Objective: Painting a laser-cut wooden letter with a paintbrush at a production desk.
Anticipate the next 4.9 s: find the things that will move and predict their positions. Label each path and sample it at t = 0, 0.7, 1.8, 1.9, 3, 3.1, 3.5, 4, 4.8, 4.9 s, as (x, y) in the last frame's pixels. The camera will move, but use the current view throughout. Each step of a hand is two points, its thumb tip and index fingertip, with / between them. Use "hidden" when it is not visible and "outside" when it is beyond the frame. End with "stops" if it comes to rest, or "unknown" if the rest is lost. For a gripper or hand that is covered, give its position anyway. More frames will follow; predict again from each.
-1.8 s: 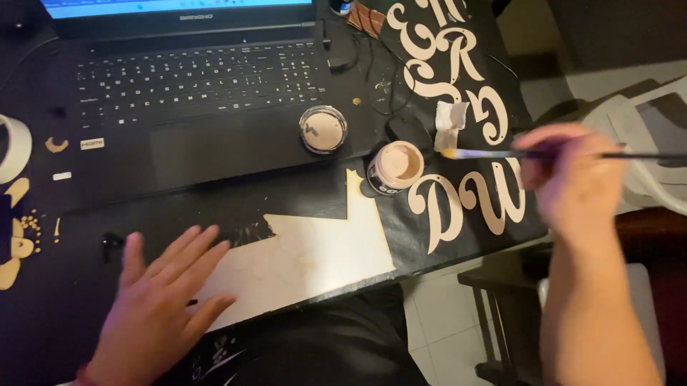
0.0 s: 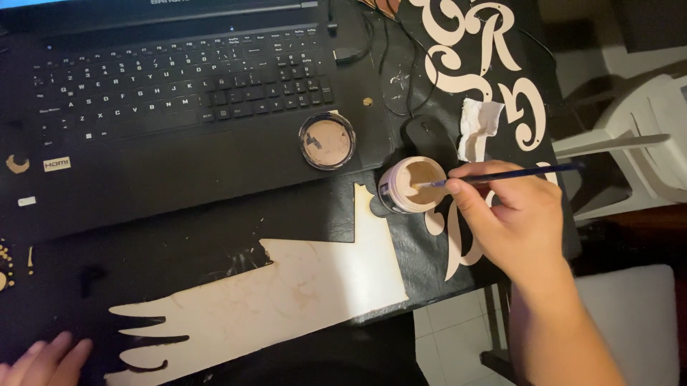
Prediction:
black-handled paintbrush: (499, 176) (493, 174) (647, 235) (643, 238) (641, 362) (632, 361) (469, 383) outside (345, 353) (341, 345)
wooden script letter D: (452, 236) (452, 236) (452, 236) (452, 236) (506, 283) (508, 329) outside (227, 353) (240, 349) (240, 349)
left hand: (94, 370)/(92, 343) (101, 379)/(90, 343) (109, 347)/(113, 329) (132, 339)/(151, 323) (486, 316)/(482, 307) (474, 345)/(470, 334) outside (215, 380)/(217, 321) outside/(228, 368) (245, 385)/(227, 369)
right hand: (454, 179)/(472, 203) (449, 175)/(450, 184) (664, 232)/(634, 229) (682, 249)/(659, 243) (601, 352)/(623, 354) (571, 347)/(612, 349) (412, 380)/outside outside/(375, 345) (315, 346)/(319, 345) (318, 342)/(325, 338)

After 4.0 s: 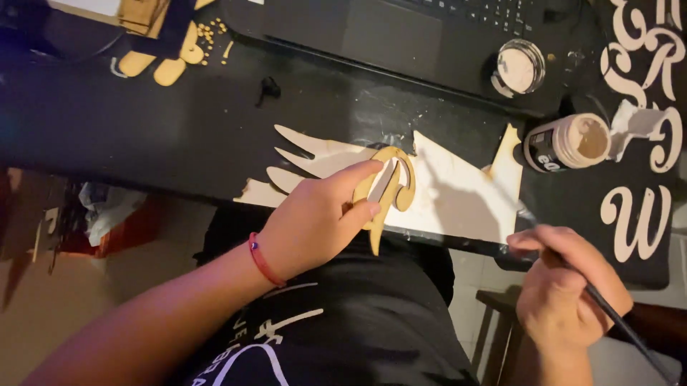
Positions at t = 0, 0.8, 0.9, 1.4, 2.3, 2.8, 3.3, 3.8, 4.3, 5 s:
black-handled paintbrush: (558, 261) (506, 229) (498, 224) (508, 211) (500, 245) (498, 233) (498, 236) (506, 213) (500, 230) (504, 235)
left hand: (370, 210)/(379, 167) (370, 238)/(364, 215) stops
right hand: (567, 267)/(544, 229) (466, 219)/(474, 218) (468, 218)/(478, 217) (472, 206)/(482, 205) (458, 232)/(459, 230) (460, 224)/(461, 222) (449, 227)/(453, 223) (464, 204)/(469, 204) (459, 218)/(460, 215) (454, 223)/(455, 220)

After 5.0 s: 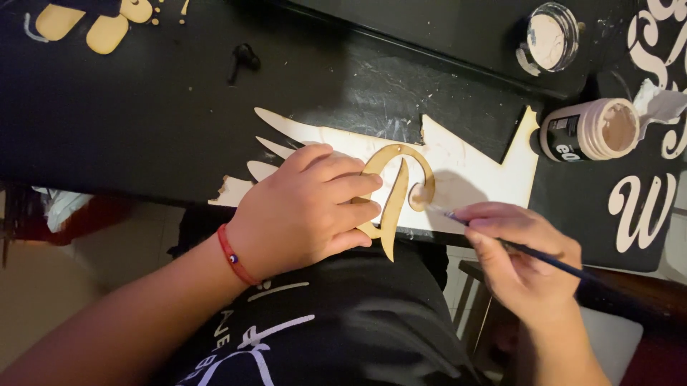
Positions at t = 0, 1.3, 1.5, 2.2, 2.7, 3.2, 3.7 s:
black-handled paintbrush: (531, 252) (533, 245) (520, 245) (543, 243) (537, 254) (532, 232) (530, 243)

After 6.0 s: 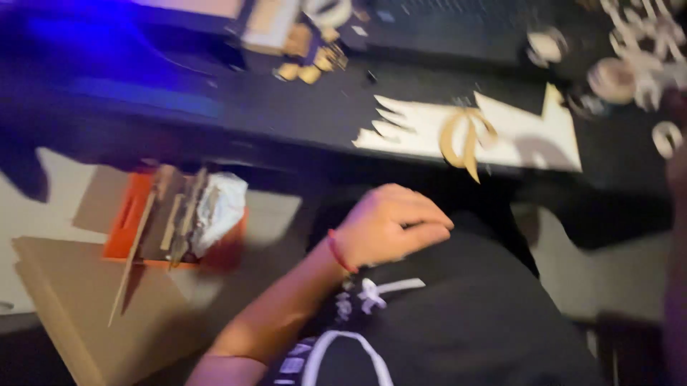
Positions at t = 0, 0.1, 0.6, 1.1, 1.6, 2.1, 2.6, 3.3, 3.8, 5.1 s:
black-handled paintbrush: hidden outside outside outside outside outside outside outside (601, 136) (652, 135)
wooden script letter D: (468, 140) (468, 140) (468, 140) (468, 140) (468, 140) (468, 140) (468, 140) hidden hidden (499, 129)
left hand: (446, 231)/(447, 227) (445, 227)/(444, 226) (399, 183)/(402, 176) (479, 151)/(479, 131) (478, 151)/(478, 133) (480, 149)/(479, 132) (479, 149)/(480, 132) (485, 148)/(485, 127) (485, 138)/(478, 123) (495, 100)/(489, 92)
right hand: outside/(682, 86) outside outside outside (673, 70)/(677, 71) (673, 66)/(677, 68) (680, 65)/(682, 66) outside (580, 134)/(587, 136) (644, 138)/(651, 133)

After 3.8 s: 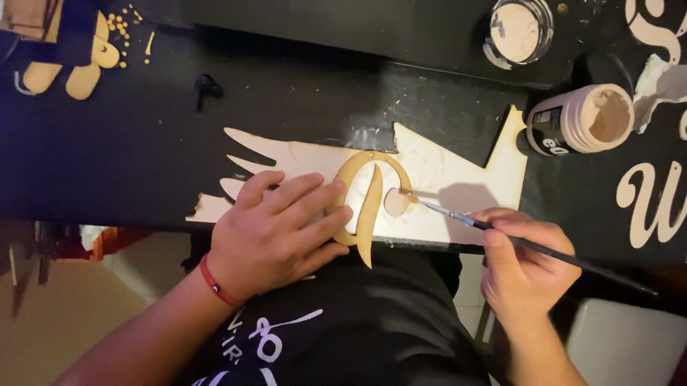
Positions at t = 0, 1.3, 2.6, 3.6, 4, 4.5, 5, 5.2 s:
black-handled paintbrush: (515, 240) (564, 313) (551, 337) (554, 366) (553, 371) (560, 376) (549, 371) (573, 363)
wooden script letter D: hidden (380, 216) (388, 258) (383, 262) (383, 266) (388, 269) stops
left hand: (352, 242)/(345, 216) (362, 199)/(367, 162) (355, 256)/(362, 211) (347, 254)/(353, 210) (346, 258)/(354, 210) (353, 262)/(359, 214) (357, 265)/(369, 219) (356, 265)/(367, 217)
right hand: (490, 232)/(500, 230) (549, 325)/(568, 299) (534, 349)/(549, 330) outside/(558, 358) outside/(574, 366) outside/(593, 385) (562, 383)/(577, 373) outside/(584, 359)

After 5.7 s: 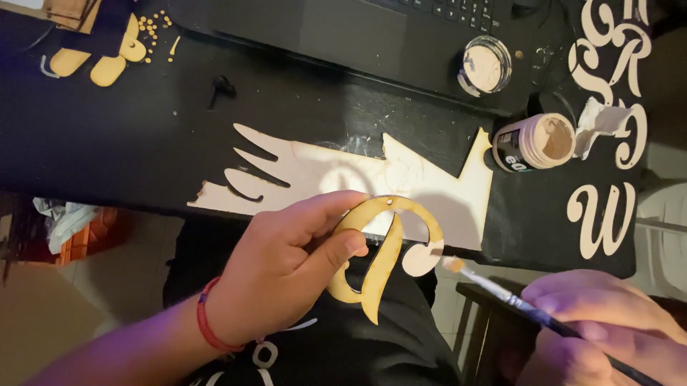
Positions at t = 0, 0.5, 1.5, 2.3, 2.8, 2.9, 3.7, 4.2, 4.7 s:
black-handled paintbrush: (553, 324) (568, 313) (567, 280) (555, 277) (556, 296) (562, 301) (569, 303) (580, 297) (545, 292)
wooden script letter D: (384, 256) (382, 267) (383, 276) (377, 279) (369, 279) (369, 279) (370, 281) (372, 288) (378, 263)
left hand: (355, 240)/(370, 209) (348, 249)/(376, 218) (348, 257)/(379, 224) (352, 258)/(379, 232) (343, 257)/(371, 229) (342, 255)/(371, 224) (346, 258)/(378, 235) (347, 265)/(378, 245) (351, 237)/(346, 242)
right hand: (594, 344)/(581, 323) (603, 333)/(586, 319) (602, 312)/(605, 289) (556, 289)/(562, 275) (574, 313)/(570, 299) (576, 315)/(586, 313) (590, 318)/(607, 312) (625, 326)/(640, 311) (590, 306)/(563, 304)

